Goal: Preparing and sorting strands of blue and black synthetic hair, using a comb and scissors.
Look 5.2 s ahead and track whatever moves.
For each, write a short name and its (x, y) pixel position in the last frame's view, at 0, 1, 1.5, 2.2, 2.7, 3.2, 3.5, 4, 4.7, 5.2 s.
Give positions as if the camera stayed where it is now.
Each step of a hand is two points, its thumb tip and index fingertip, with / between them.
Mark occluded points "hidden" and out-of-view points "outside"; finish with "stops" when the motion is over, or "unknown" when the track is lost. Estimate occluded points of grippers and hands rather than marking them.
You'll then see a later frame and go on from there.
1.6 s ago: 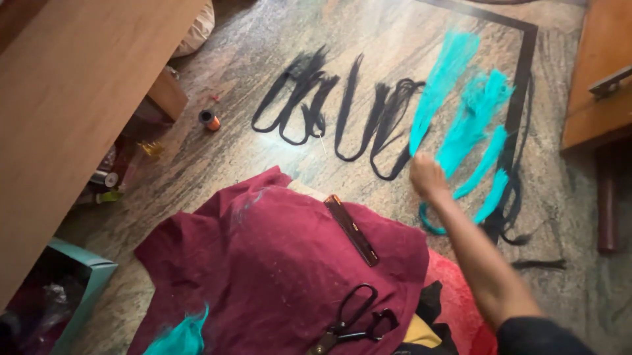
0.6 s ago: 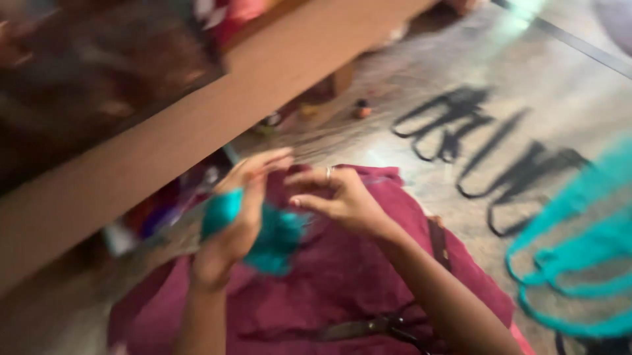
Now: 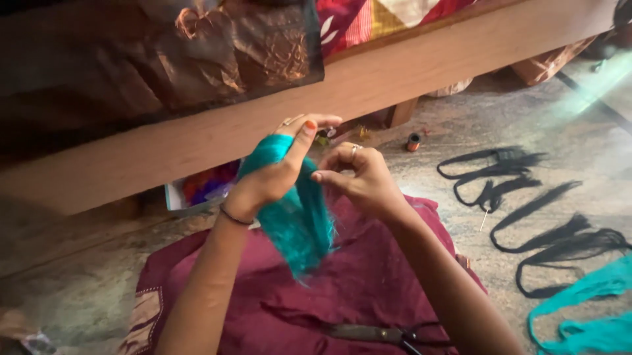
large turquoise hair bundle: (288, 197) (285, 187) (282, 191) (275, 188) (282, 194) (288, 192) (287, 193) (288, 197) (283, 196) (249, 188)
left hand: (310, 121)/(336, 121) (294, 116)/(316, 122) (279, 118)/(302, 131) (279, 121)/(302, 137) (279, 126)/(302, 141) (284, 126)/(306, 142) (285, 129)/(306, 145) (279, 133)/(304, 149) (279, 134)/(300, 148) (237, 104)/(260, 130)
right hand: (316, 178)/(326, 173) (317, 169)/(313, 167) (308, 180)/(305, 177) (308, 172)/(298, 163) (308, 176)/(303, 181) (301, 175)/(304, 174) (306, 167)/(301, 163) (317, 178)/(310, 188) (313, 186)/(312, 189) (359, 295)/(344, 286)

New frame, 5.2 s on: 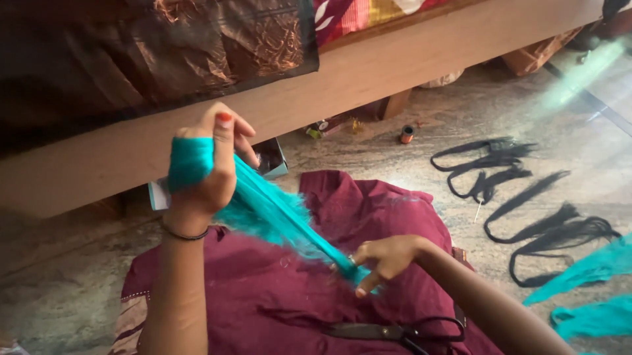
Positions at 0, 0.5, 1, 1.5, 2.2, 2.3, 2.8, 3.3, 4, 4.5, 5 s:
large turquoise hair bundle: (240, 195) (222, 214) (262, 216) (217, 229) (308, 209) (307, 205) (288, 194) (279, 201) (268, 214) stops
left hand: (221, 106)/(248, 132) (231, 126)/(244, 141) (257, 147)/(267, 154) (176, 154)/(198, 158) (322, 161)/(326, 162) (322, 155)/(326, 158) (315, 122)/(327, 130) (292, 116)/(308, 129) (278, 117)/(296, 128) (282, 118)/(298, 132) (275, 119)/(292, 131)
right hand: (362, 297)/(346, 288) (379, 242)/(385, 242) (298, 206)/(289, 214) (411, 236)/(405, 242) (340, 211)/(336, 192) (337, 211)/(338, 198) (337, 186)/(337, 178) (327, 192)/(327, 191) (312, 179)/(312, 178) (298, 176)/(298, 171) (307, 176)/(295, 165)

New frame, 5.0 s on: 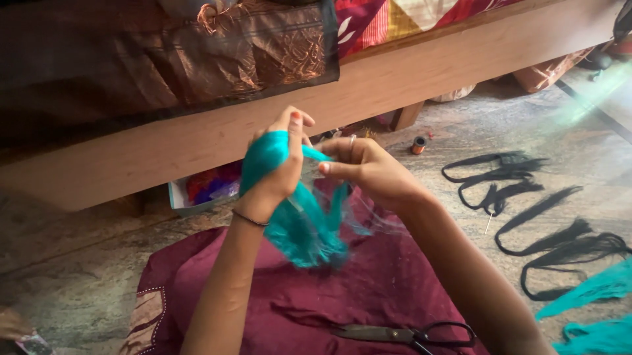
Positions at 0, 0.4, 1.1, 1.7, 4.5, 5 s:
large turquoise hair bundle: (288, 197) (286, 199) (286, 192) (309, 216) hidden (312, 264)
turquoise hair strand: hidden (327, 169) (327, 171) (327, 173) (580, 266) (566, 246)
left hand: (297, 112)/(311, 125) (289, 108)/(317, 116) (332, 137)/(338, 127) (289, 137)/(307, 141) unknown
right hand: (323, 166)/(311, 156) (355, 200)/(347, 207) (390, 200)/(384, 193) (330, 195)/(321, 205) (491, 290)/(491, 290) (402, 241)/(405, 233)

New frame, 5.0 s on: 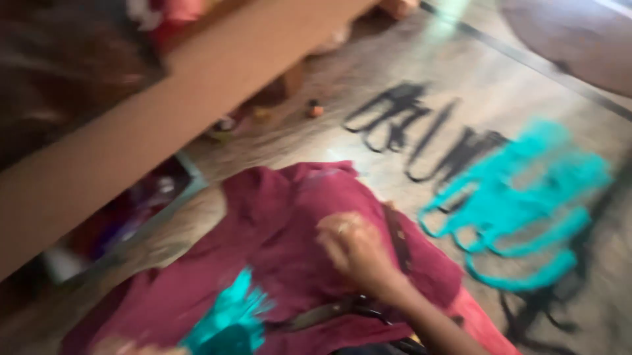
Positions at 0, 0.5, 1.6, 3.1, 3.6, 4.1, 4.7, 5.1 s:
large turquoise hair bundle: (227, 320) (209, 346) outside (153, 257) (161, 258) (157, 246) (175, 252) (160, 256)
left hand: (202, 286)/(210, 290) outside outside (123, 185)/(169, 175) (130, 189)/(171, 184) (112, 177)/(156, 167) (116, 177)/(159, 172) (106, 180)/(150, 176)
right hand: (322, 239)/(323, 228) outside (259, 276)/(259, 273) (188, 219)/(192, 212) (186, 243)/(193, 237) (180, 226)/(177, 216) (188, 222)/(194, 216) (170, 233)/(164, 216)

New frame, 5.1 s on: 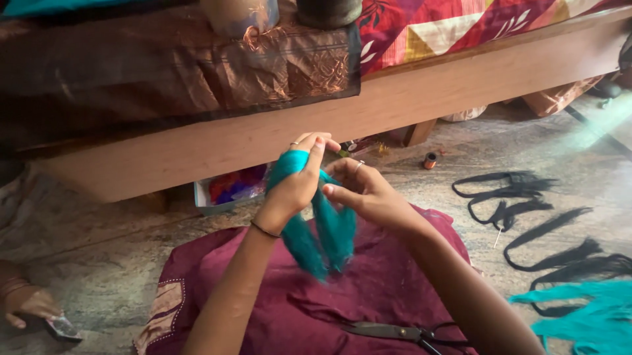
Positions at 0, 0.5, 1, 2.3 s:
large turquoise hair bundle: (311, 202) (313, 206) (311, 202) (312, 220)
left hand: (316, 138)/(333, 149) (316, 139)/(333, 149) (316, 139)/(331, 150) (306, 142)/(319, 150)
right hand: (327, 191)/(322, 179) (326, 188)/(330, 189) (334, 181)/(326, 184) (327, 187)/(324, 191)

